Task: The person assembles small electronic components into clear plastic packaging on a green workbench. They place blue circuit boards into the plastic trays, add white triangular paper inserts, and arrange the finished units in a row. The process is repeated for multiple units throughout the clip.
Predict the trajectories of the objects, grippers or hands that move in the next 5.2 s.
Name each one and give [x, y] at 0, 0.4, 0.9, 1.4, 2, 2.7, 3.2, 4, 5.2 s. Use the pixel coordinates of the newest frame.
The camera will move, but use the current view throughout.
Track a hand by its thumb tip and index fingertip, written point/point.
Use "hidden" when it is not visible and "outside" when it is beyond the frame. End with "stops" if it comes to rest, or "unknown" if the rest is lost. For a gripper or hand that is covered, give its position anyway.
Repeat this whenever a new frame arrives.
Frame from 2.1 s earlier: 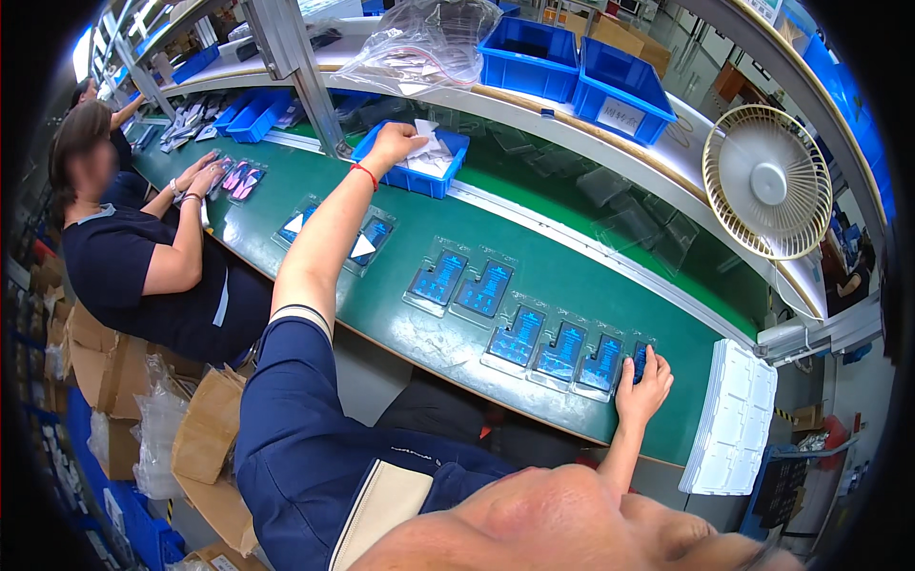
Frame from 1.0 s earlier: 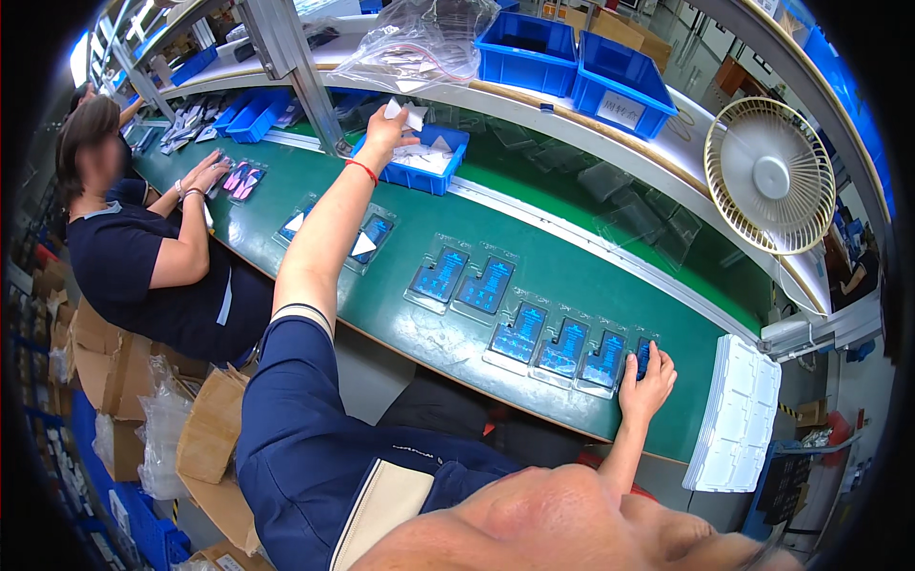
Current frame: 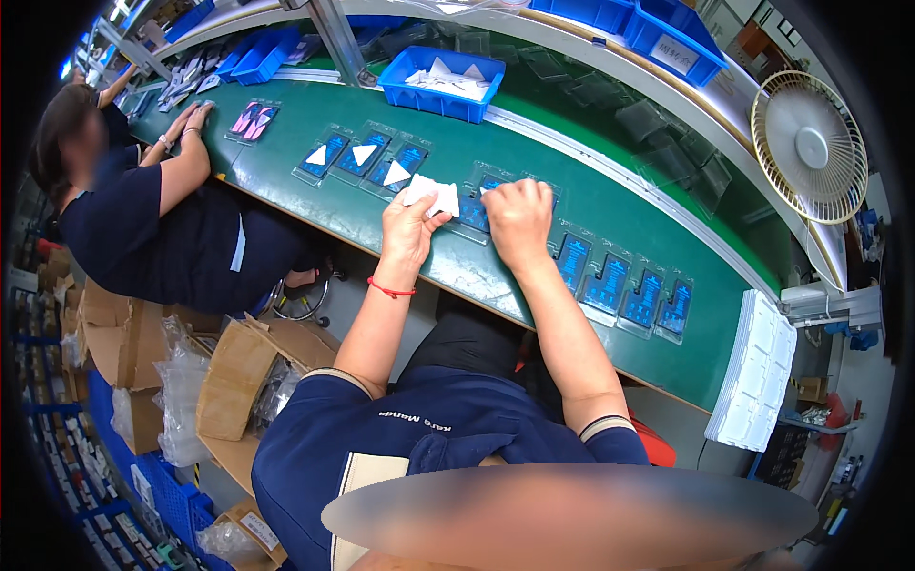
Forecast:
bunch of white paper triangles: [432, 197] [465, 200] [522, 233] [546, 256] [557, 270] [565, 269] [569, 276] hidden hidden
white paper triangle: hidden hidden hidden hidden [597, 276] [599, 288] [600, 296] stops
left hand: [433, 191]/[430, 181] [469, 198]/[466, 189] [529, 246]/[530, 232] [553, 267]/[559, 232] [565, 279]/[575, 257] [570, 270]/[573, 261] [577, 286]/[581, 273] [475, 80]/[480, 74] [469, 338]/[467, 317]
right hand: [484, 200]/[493, 197] [508, 208]/[513, 204] [537, 226]/[539, 221] [562, 262]/[569, 255] [609, 267]/[609, 262] [593, 286]/[606, 275] [653, 291]/[659, 288] [697, 309]/[698, 305] [658, 313]/[677, 284]

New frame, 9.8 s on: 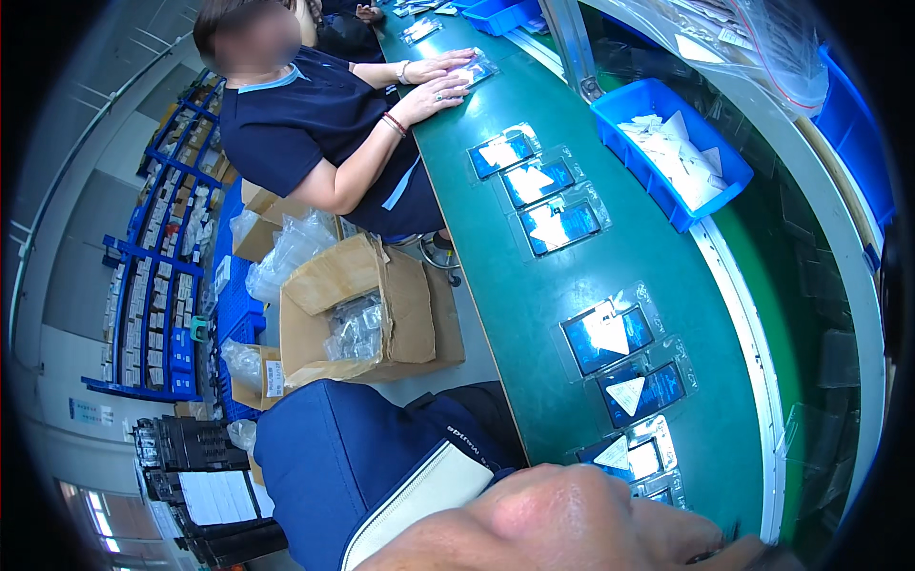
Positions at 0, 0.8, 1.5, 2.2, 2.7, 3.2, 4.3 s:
blue board in clear tray: [609, 334] [609, 334] [609, 334] [609, 334] [581, 299] [573, 284] [558, 313]
blue board in clear tray: [643, 391] [643, 391] [643, 391] [632, 376] [625, 353] [605, 337] [603, 345]
blue board in clear tray: [629, 454] [629, 454] [629, 454] [663, 427] [653, 397] [636, 391] [635, 399]
blue board in clear tray: [658, 543] [658, 543] [658, 543] [664, 524] [675, 504] [675, 484] [666, 487]
blue board in clear tray: outside outside outside [681, 551] [690, 532] [689, 519] [683, 528]
white paper triangle: [612, 335] [612, 335] [612, 335] [612, 335] [584, 300] [569, 282] hidden
white paper triangle: [626, 394] [626, 394] [626, 394] [619, 373] [614, 346] [591, 335] [591, 345]
white paper triangle: [615, 454] [615, 454] [615, 454] [651, 423] [644, 394] [626, 383] [626, 391]
white paper triangle: [656, 547] [656, 547] [656, 547] [665, 525] [673, 508] [674, 491] [664, 497]
right hand: [641, 560]/[687, 560] [639, 566]/[691, 561] [629, 553]/[694, 554] [620, 535]/[675, 523] [632, 520]/[681, 505] [634, 505]/[683, 489] unknown

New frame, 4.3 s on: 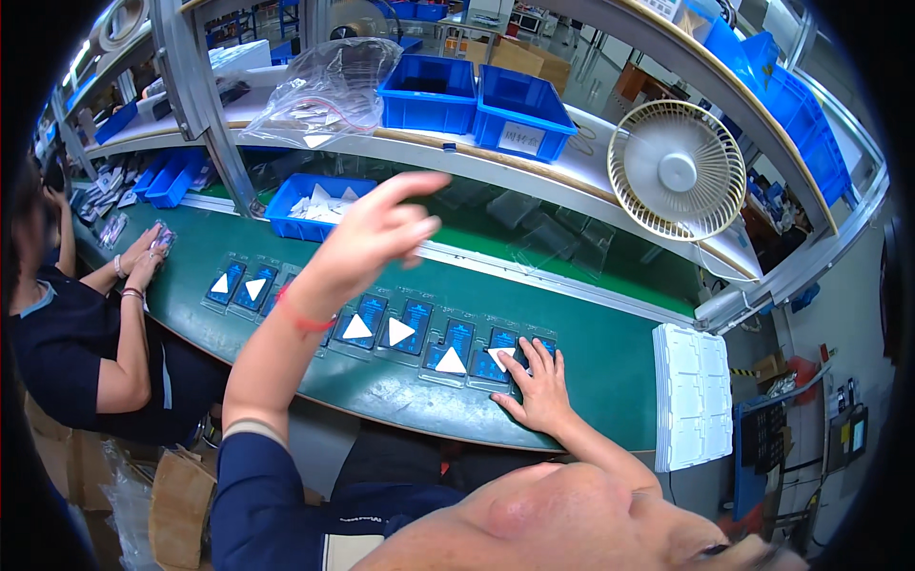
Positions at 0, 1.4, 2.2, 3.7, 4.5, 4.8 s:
blue board in clear tray: [362, 323] [362, 323] [362, 323] [363, 322] [228, 308] [279, 286]
blue board in clear tray: [407, 327] [407, 327] [407, 327] [409, 324] [278, 294] [283, 292]
blue board in clear tray: [452, 350] [452, 350] [452, 350] [451, 348] [314, 313] [311, 305]
blue board in clear tray: [496, 357] [496, 357] [496, 357] [496, 355] [355, 315] [353, 309]
blue board in clear tray: [539, 357] [539, 357] [539, 357] [535, 363] [400, 312] [386, 335]
white paper triangle: [356, 328] [356, 328] [356, 328] [354, 329] [233, 300] [241, 298]
white paper triangle: [399, 331] [399, 331] [399, 331] [402, 330] [267, 296] [272, 294]
white paper triangle: [450, 361] [450, 361] [450, 361] [448, 361] [312, 323] [303, 316]
white paper triangle: [500, 357] [500, 357] [500, 357] [500, 356] [364, 310] [351, 310]
left hand: [431, 227]/[443, 184] [448, 395]/[436, 398] [450, 399]/[440, 390] [447, 370]/[419, 324] [314, 318]/[297, 285] [166, 250]/[165, 235]

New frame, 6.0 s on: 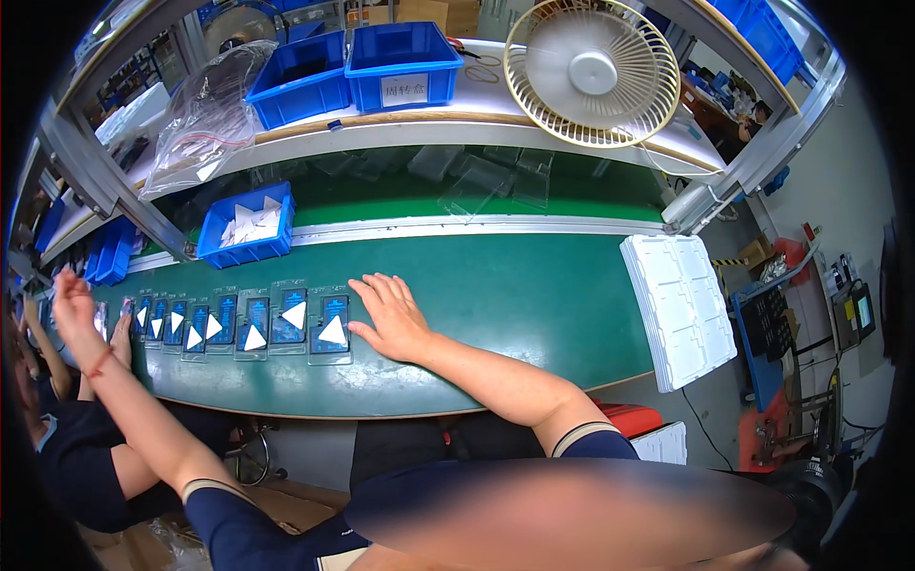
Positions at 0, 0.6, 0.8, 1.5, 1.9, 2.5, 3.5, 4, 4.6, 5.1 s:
white molded tray: [681, 308] [681, 308] [681, 308] [692, 314] [743, 389] [648, 485] hidden hidden hidden hidden
clear plastic tray: hidden hidden hidden hidden hidden hidden [540, 179] [532, 191] [590, 267] [597, 276]
left hand: [64, 273]/[64, 264] [451, 285]/[444, 277] [465, 314]/[461, 295] [458, 306]/[457, 299] [452, 301]/[452, 294] [447, 301]/[446, 294] [469, 313]/[468, 304] [473, 309]/[470, 306] [468, 311]/[468, 308] [478, 320]/[476, 317]
right hand: [354, 327]/[356, 281] [425, 285]/[428, 251] [569, 295]/[584, 268] [668, 334]/[680, 327] [721, 371]/[732, 377] [632, 442]/[647, 452] [546, 183]/[566, 161] [548, 181]/[555, 174] [576, 238]/[597, 246] [457, 157]/[476, 132]

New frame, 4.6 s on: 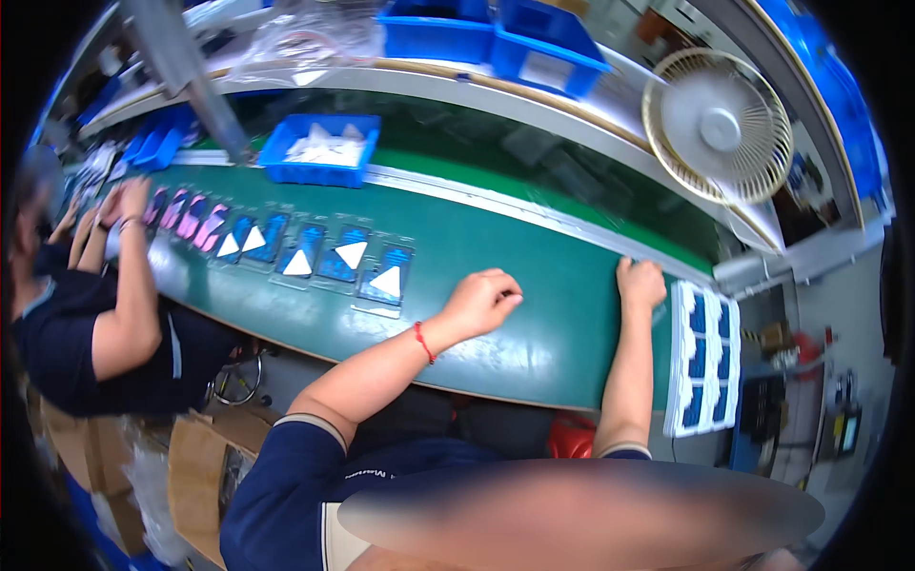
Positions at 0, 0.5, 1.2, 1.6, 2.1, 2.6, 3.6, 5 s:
stack of clear plastic trays: hidden [555, 160] [539, 182] [508, 266] [513, 274] [503, 279] [507, 287] [501, 269]
clear plastic tray: hidden hidden hidden hidden hidden [610, 287] [619, 307] [619, 307]
clear plastic tray: hidden hidden hidden hidden hidden hidden [539, 281] [590, 298]
left hand: [517, 298]/[517, 295] [523, 309]/[521, 306] [520, 281]/[516, 272] [493, 244]/[492, 236] [498, 253]/[497, 256] [489, 251]/[485, 259] [503, 265]/[510, 259] [478, 263]/[480, 265]
right hand: [625, 257]/[642, 271] [539, 144]/[562, 126] [560, 182]/[548, 154] [515, 273]/[529, 231] [525, 273]/[541, 233] [592, 286]/[626, 263] [530, 275]/[545, 248] [482, 287]/[514, 239]

